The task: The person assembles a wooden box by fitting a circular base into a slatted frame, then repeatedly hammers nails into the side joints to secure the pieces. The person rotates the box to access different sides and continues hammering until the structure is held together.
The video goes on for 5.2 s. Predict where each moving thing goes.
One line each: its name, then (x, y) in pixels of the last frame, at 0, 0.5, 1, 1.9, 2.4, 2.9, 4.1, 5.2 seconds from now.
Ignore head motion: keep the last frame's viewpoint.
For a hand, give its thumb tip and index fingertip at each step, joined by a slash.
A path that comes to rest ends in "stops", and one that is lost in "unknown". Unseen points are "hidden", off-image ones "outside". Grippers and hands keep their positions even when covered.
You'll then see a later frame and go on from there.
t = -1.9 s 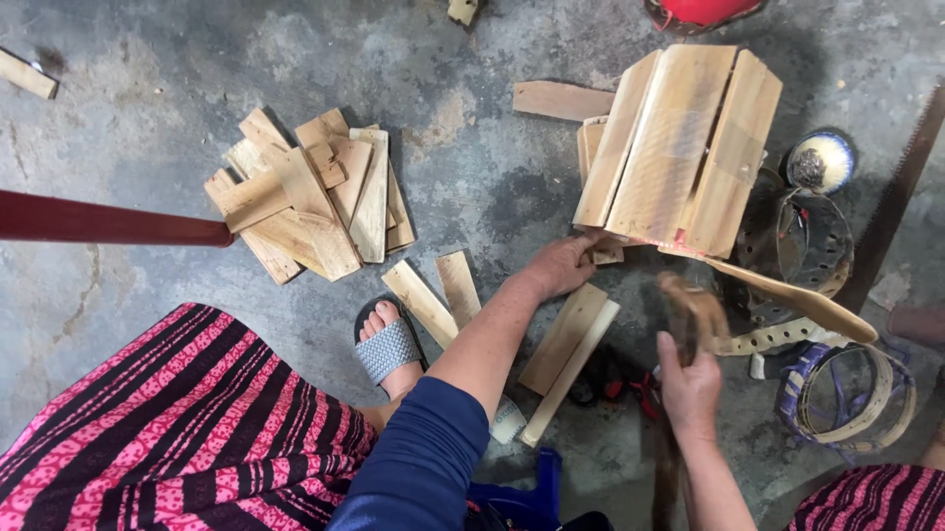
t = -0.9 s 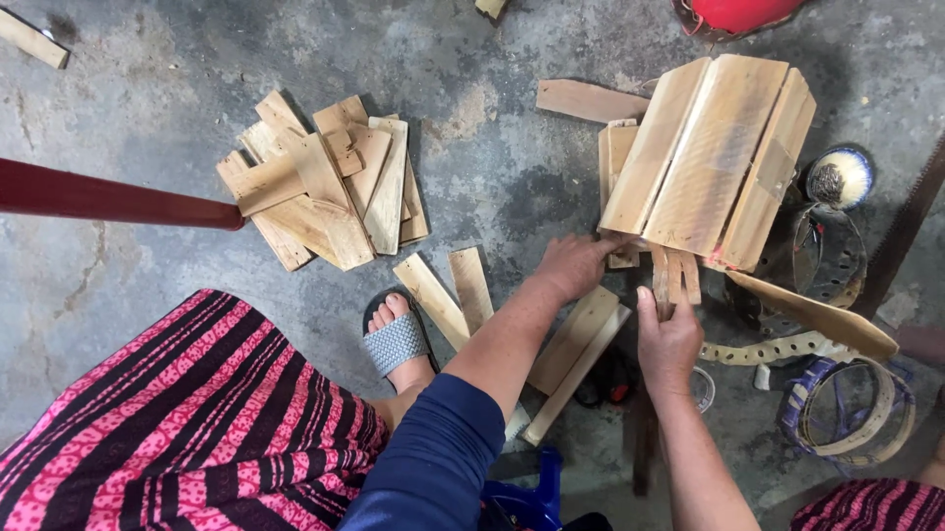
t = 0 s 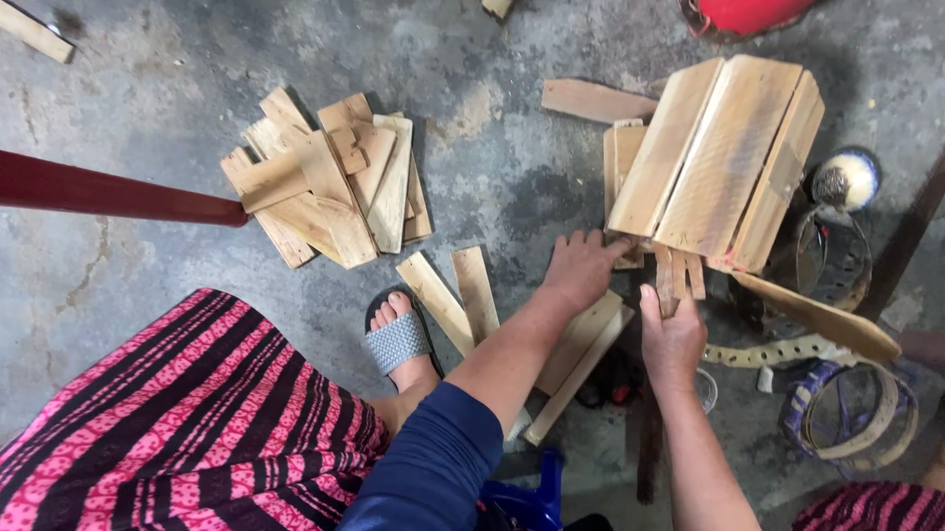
slatted wooden drum frame with round end flaps: (718, 162) (715, 166) (723, 164) (723, 162) (716, 149) (706, 129) (702, 169) (707, 164)
claw hammer with wooden handle: (664, 333) (665, 335) (667, 338) (666, 357) (636, 371) (635, 393) (672, 390) (688, 392)
left hand: (608, 262)/(630, 247) (614, 259)/(598, 253) (628, 238)/(625, 176) (627, 237)/(623, 175) (622, 224)/(614, 171) (616, 215)/(609, 171) (604, 248)/(602, 191) (609, 245)/(607, 190)
right hand: (646, 289)/(663, 304) (647, 290)/(667, 286) (650, 289)/(669, 293) (646, 321)/(673, 311) (610, 359)/(633, 341) (599, 366)/(620, 344) (650, 374)/(665, 368) (678, 374)/(707, 363)

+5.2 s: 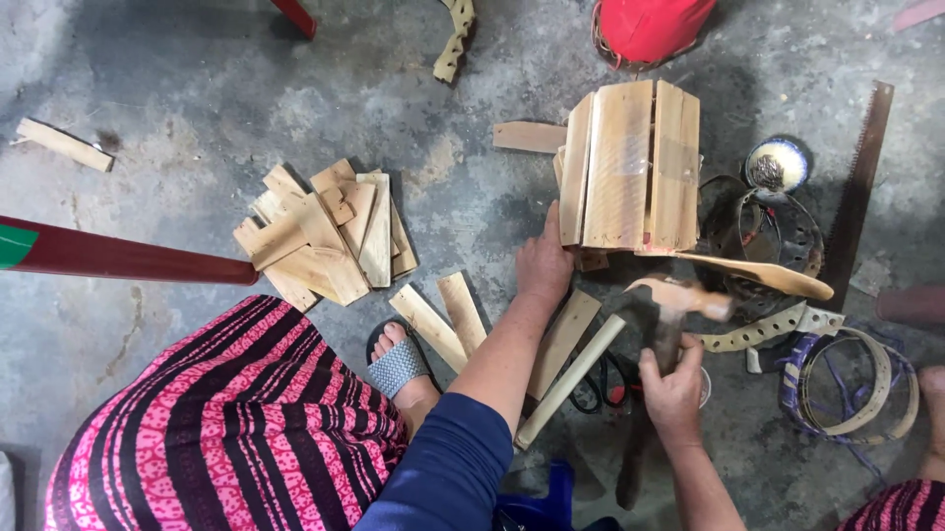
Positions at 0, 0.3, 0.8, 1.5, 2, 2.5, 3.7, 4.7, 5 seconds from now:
claw hammer with wooden handle: (661, 369) (651, 374) (707, 328) (696, 323) (682, 338) (664, 348) (661, 367) (624, 333) (626, 334)
left hand: (566, 248)/(554, 202) (563, 250)/(549, 207) (566, 250)/(550, 211) (568, 247)/(552, 209) (569, 245)/(549, 211) (565, 248)/(547, 212) (572, 251)/(554, 218) (583, 257)/(555, 217) (581, 259)/(554, 218)
right hand: (648, 353)/(673, 339) (617, 353)/(635, 328) (639, 312)/(642, 301) (630, 301)/(637, 301) (614, 316)/(622, 303) (604, 326)/(613, 307) (633, 349)/(661, 325) (605, 309)/(643, 291) (608, 313)/(642, 292)

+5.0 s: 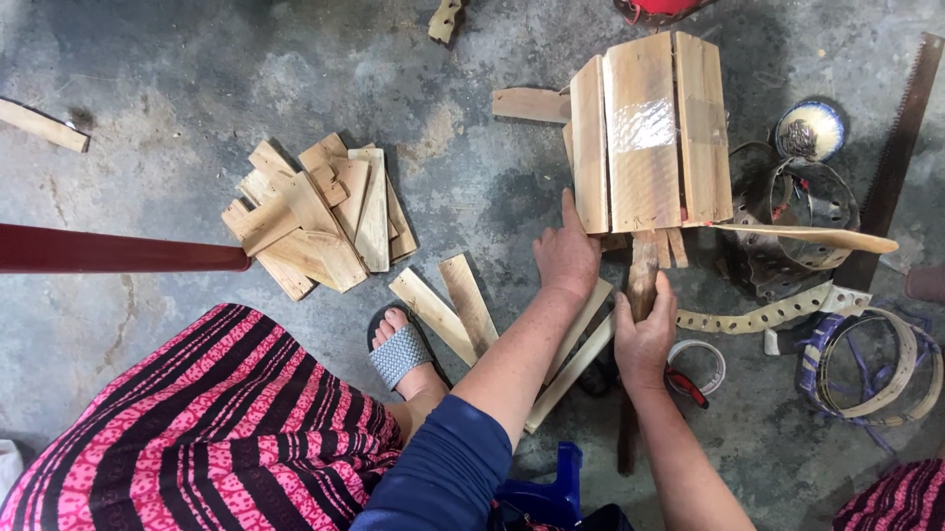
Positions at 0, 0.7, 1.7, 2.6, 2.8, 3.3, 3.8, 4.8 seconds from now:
claw hammer with wooden handle: (639, 317) (641, 320) (640, 322) (649, 328) (647, 327) (646, 330) (652, 341) (655, 389)
left hand: (593, 238)/(563, 192) (591, 239)/(562, 194) (596, 240)/(566, 191) (600, 232)/(576, 212) (599, 234)/(577, 238) (611, 259)/(601, 245) (603, 255)/(608, 247) (605, 218)/(583, 158)
right hand: (620, 294)/(659, 273) (622, 297)/(659, 273) (623, 302)/(662, 281) (628, 304)/(664, 277) (625, 304)/(660, 277) (624, 307)/(660, 278) (630, 310)/(668, 281) (605, 371)/(616, 341)

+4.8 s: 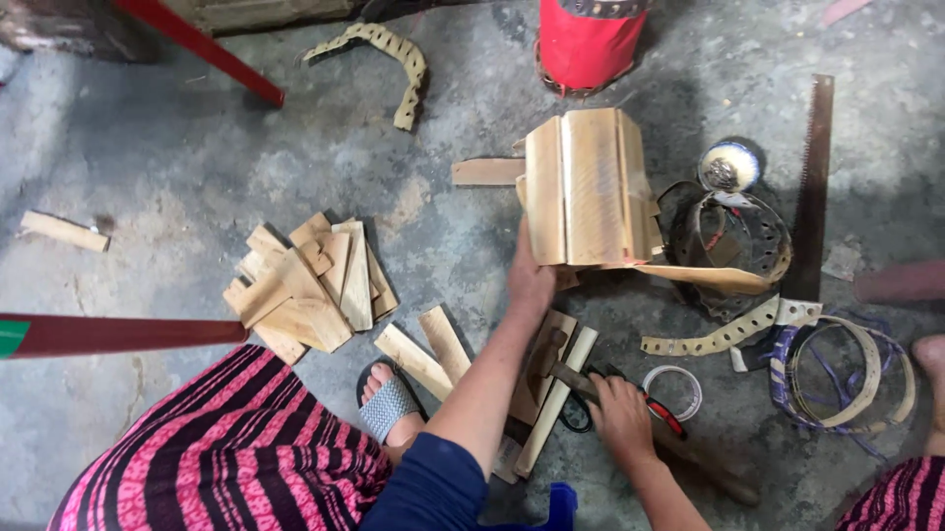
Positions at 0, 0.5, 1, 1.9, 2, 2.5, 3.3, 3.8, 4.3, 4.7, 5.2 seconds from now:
slatted wooden drum frame with round end flaps: (588, 189) (570, 172) (653, 210) (634, 278) (631, 279) (646, 283) (645, 312) (591, 330) (526, 329) (537, 330) (539, 320)
left hand: (551, 259)/(526, 212) (513, 234)/(508, 208) (579, 281)/(579, 278) (600, 355)/(615, 367) (595, 356)/(610, 368) (594, 357)/(614, 371) (581, 377)/(594, 395) (524, 381)/(532, 391) (468, 394)/(483, 415) (464, 371)/(482, 402) (467, 310)/(482, 357)
right hand: (588, 405)/(594, 374) (600, 371)/(612, 342) (770, 322)/(768, 300) (748, 326)/(749, 323) (749, 330)/(753, 325) (774, 341)/(799, 327) (806, 345)/(803, 325) (707, 357)/(701, 327) (623, 337)/(620, 321) (624, 353)/(625, 339) (613, 349)/(619, 337)

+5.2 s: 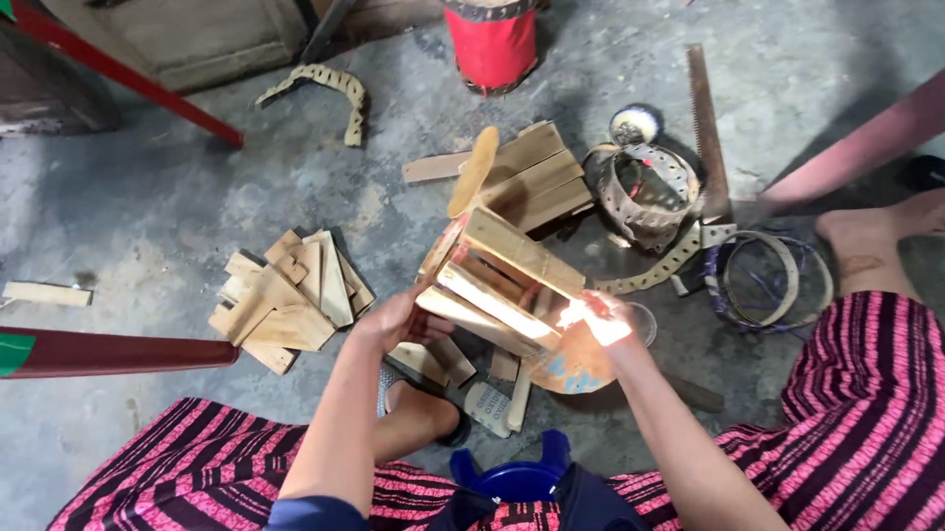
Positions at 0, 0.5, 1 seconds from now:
slatted wooden drum frame with round end flaps: (499, 283) (492, 265) (476, 262)
left hand: (429, 275)/(452, 317) (407, 265)/(435, 285) (508, 335)/(499, 307)

